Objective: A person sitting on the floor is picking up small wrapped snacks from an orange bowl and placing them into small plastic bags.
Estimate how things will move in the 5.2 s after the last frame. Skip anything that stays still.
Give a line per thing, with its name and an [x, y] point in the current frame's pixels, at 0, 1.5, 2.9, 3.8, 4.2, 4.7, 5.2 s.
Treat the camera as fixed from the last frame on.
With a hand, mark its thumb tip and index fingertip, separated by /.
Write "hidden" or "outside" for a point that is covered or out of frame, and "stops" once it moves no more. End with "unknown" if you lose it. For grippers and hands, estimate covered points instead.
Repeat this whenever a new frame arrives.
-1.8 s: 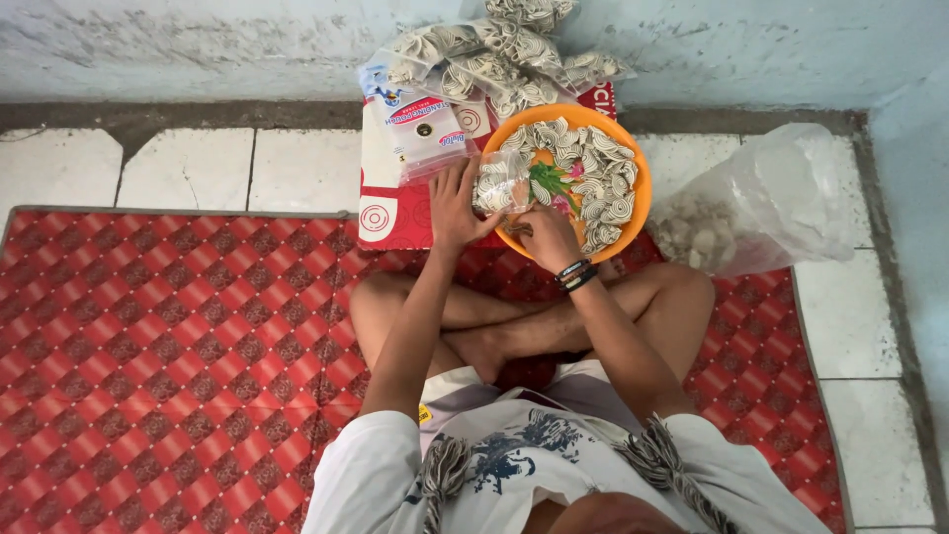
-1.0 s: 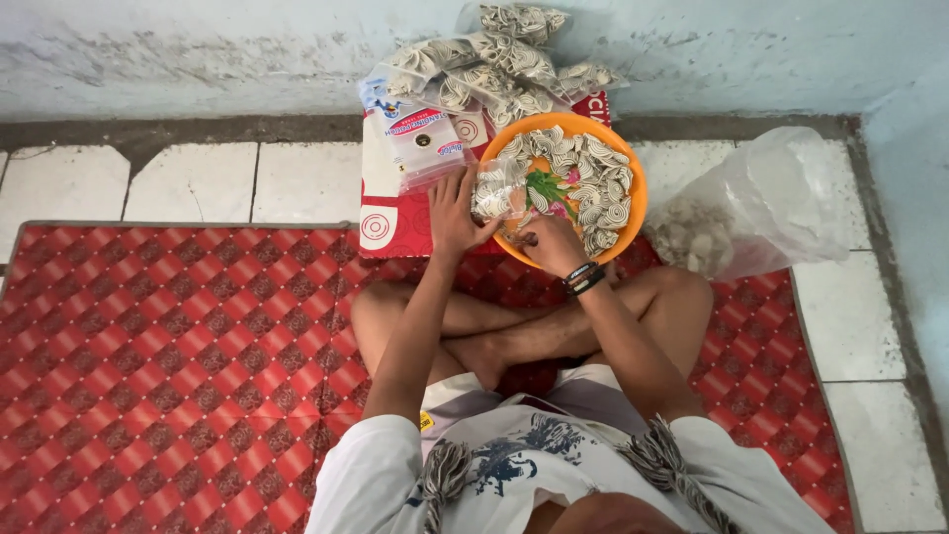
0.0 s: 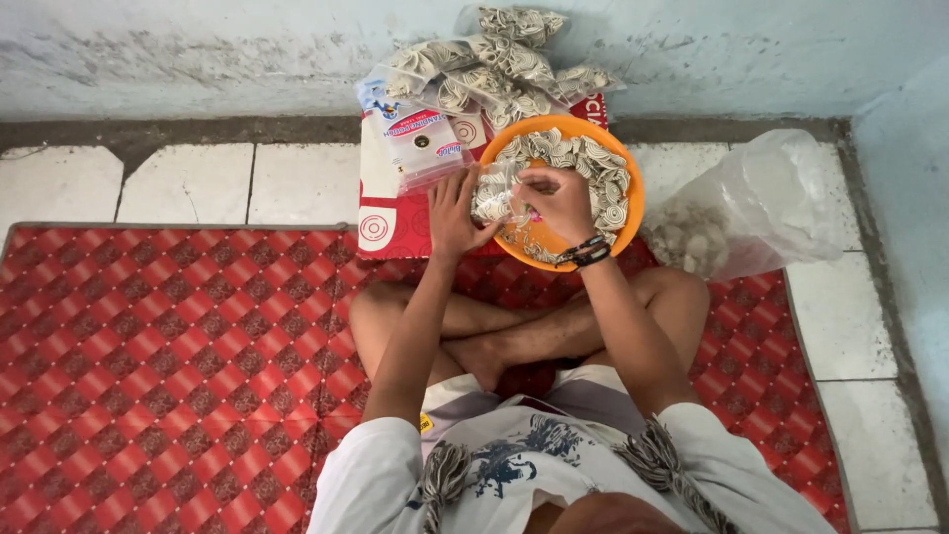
striped snack piece: hidden hidden hidden [521, 229] [523, 220] [543, 186] [533, 164]
right hand: [517, 190]/[518, 173] [518, 226]/[524, 213] [507, 234]/[502, 233] [512, 244]/[508, 227] [525, 224]/[524, 211] [550, 191]/[554, 181] [547, 164]/[545, 155]

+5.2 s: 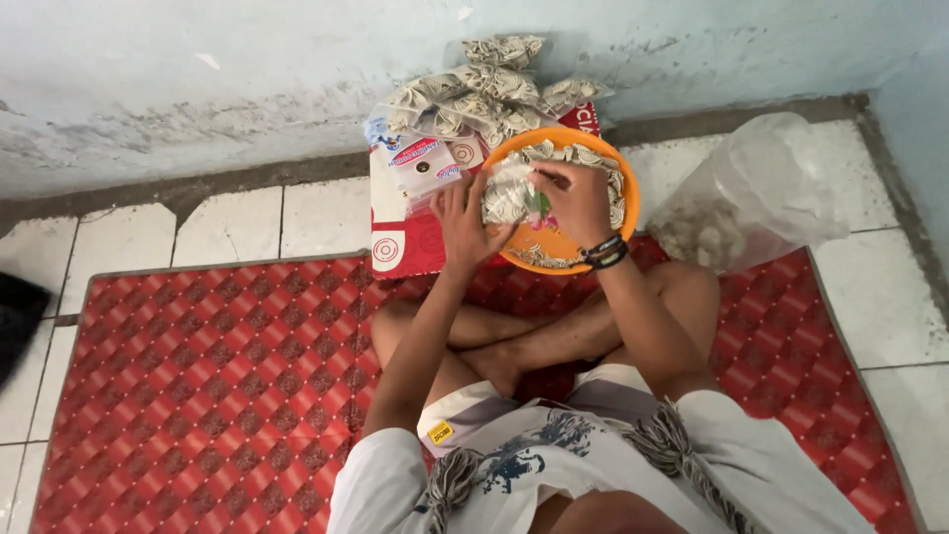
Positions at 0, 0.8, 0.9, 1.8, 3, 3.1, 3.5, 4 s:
small clear plastic bag of snacks: [506, 196] [517, 200] [519, 193] [516, 191] [542, 222] [541, 204] [527, 202] [477, 207]
left hand: [517, 220]/[485, 172] [526, 228]/[515, 163] [526, 222]/[511, 162] [535, 208]/[518, 188] [539, 204]/[536, 203] [564, 231]/[518, 183] [532, 232]/[507, 185] [488, 225]/[455, 189]
right hand: [533, 172]/[531, 164] [530, 191]/[521, 184] [536, 172]/[527, 166] [535, 193]/[538, 188] [554, 208]/[558, 206] [566, 200]/[570, 195] [557, 207]/[558, 203] [572, 232]/[585, 217]

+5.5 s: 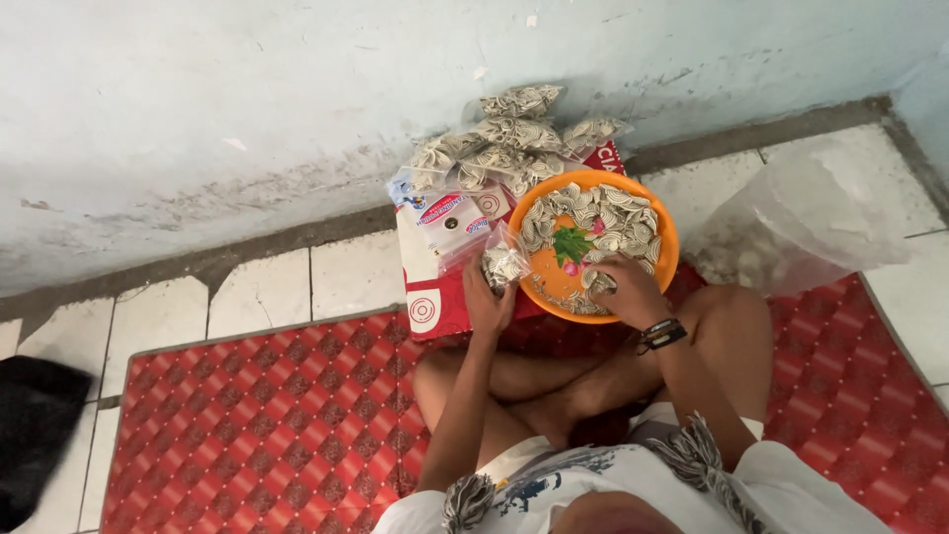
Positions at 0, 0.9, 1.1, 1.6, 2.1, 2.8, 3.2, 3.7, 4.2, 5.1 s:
striped snack piece: [590, 277] [577, 273] [575, 273] [573, 273] [571, 270] [569, 270] [569, 269] [568, 269] [568, 268] [530, 245]
right hand: [590, 291]/[587, 269] [588, 273]/[584, 271] [585, 270]/[581, 268] [581, 283]/[578, 274] [578, 281]/[577, 266] [582, 258]/[584, 252] [584, 258]/[587, 251] [579, 255]/[579, 250] [576, 259]/[575, 253] [539, 244]/[543, 236]

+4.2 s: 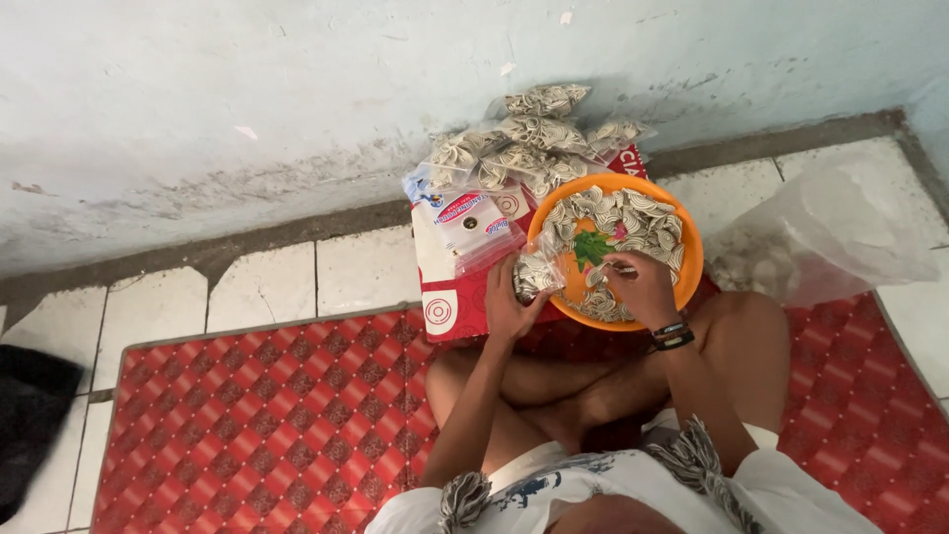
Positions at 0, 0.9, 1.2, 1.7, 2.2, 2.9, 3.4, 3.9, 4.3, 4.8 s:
striped snack piece: [596, 274] [561, 251] [574, 247] [568, 251] hidden hidden hidden hidden hidden hidden
right hand: [605, 266]/[604, 260] [571, 250]/[574, 242] [584, 247]/[588, 238] [573, 257]/[578, 249] [558, 262]/[552, 250] [572, 255]/[566, 243] [582, 301]/[577, 275] [585, 290]/[588, 291] [573, 301]/[567, 274] [572, 300]/[562, 286]

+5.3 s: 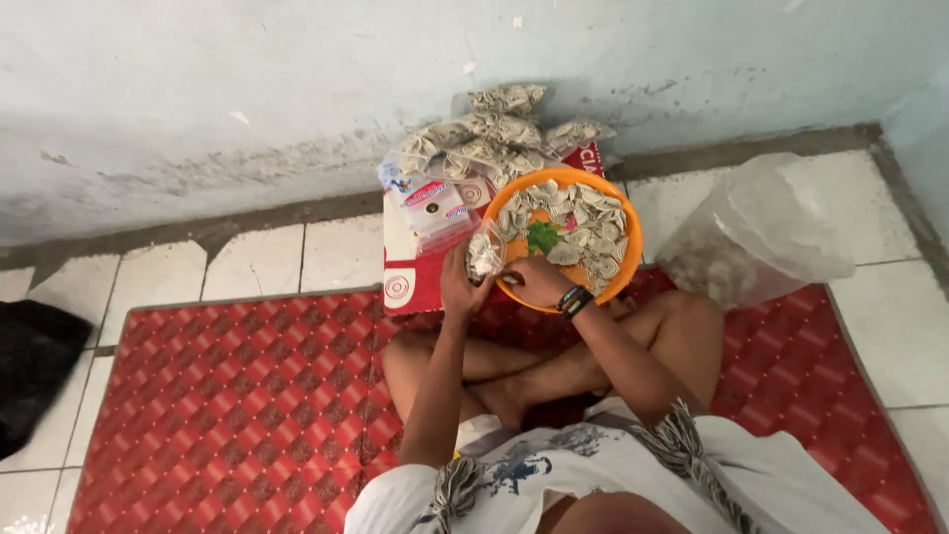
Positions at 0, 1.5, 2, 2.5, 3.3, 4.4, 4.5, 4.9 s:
small clear plastic bag of snacks: [483, 254] [488, 254] [484, 253] [478, 255] [474, 256] [494, 275] [494, 278] [499, 281]
left hand: [501, 274]/[470, 238] [506, 275]/[472, 238] [502, 275]/[470, 237] [502, 274]/[468, 236] [491, 272]/[462, 237] [493, 244]/[478, 236] [493, 245]/[478, 237] [479, 249]/[478, 246]
right hand: [512, 281]/[504, 270] [496, 242]/[496, 225] [496, 235]/[495, 234] [470, 261]/[480, 242] [482, 259]/[486, 252] [505, 251]/[511, 223] [504, 253]/[505, 230] [510, 255]/[513, 234]

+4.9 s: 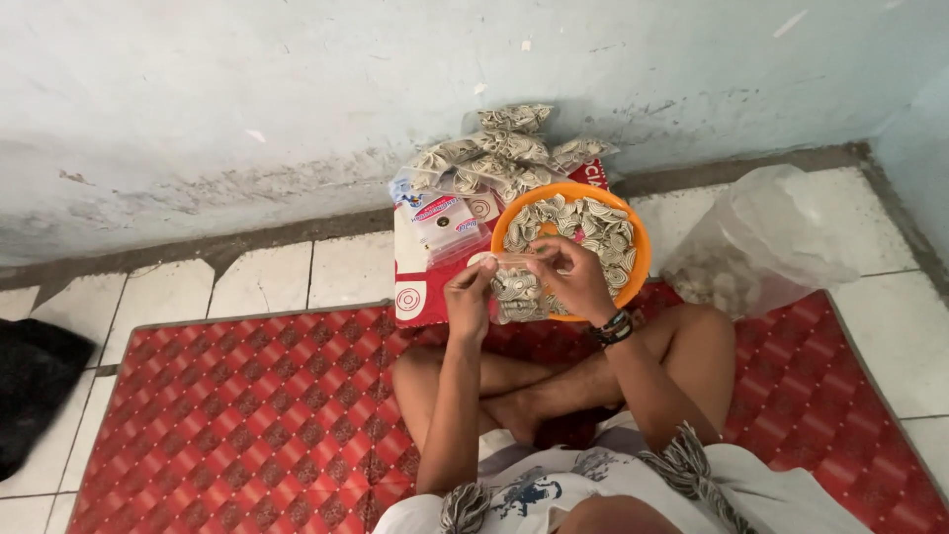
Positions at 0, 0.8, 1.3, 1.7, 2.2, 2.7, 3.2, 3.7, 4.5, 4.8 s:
small clear plastic bag of snacks: [519, 291] [514, 308] [512, 313] [502, 302] [500, 299] [516, 310] [529, 297] [534, 306] [544, 280] [543, 270]
left hand: [498, 260]/[497, 257] [521, 282]/[512, 275] [526, 283]/[517, 276] [512, 276]/[501, 270] [506, 278]/[497, 271] [507, 300]/[501, 285] [524, 293]/[516, 272] [530, 279]/[532, 263] [516, 274]/[512, 265] [512, 262]/[511, 257]
right hand: [530, 265]/[532, 245] [519, 292]/[518, 291] [518, 290]/[522, 293] [518, 292]/[519, 292] [529, 285]/[530, 288] [522, 290]/[524, 293] [538, 280]/[537, 279] [513, 335]/[530, 285] [558, 292]/[565, 261] [556, 279]/[565, 261]

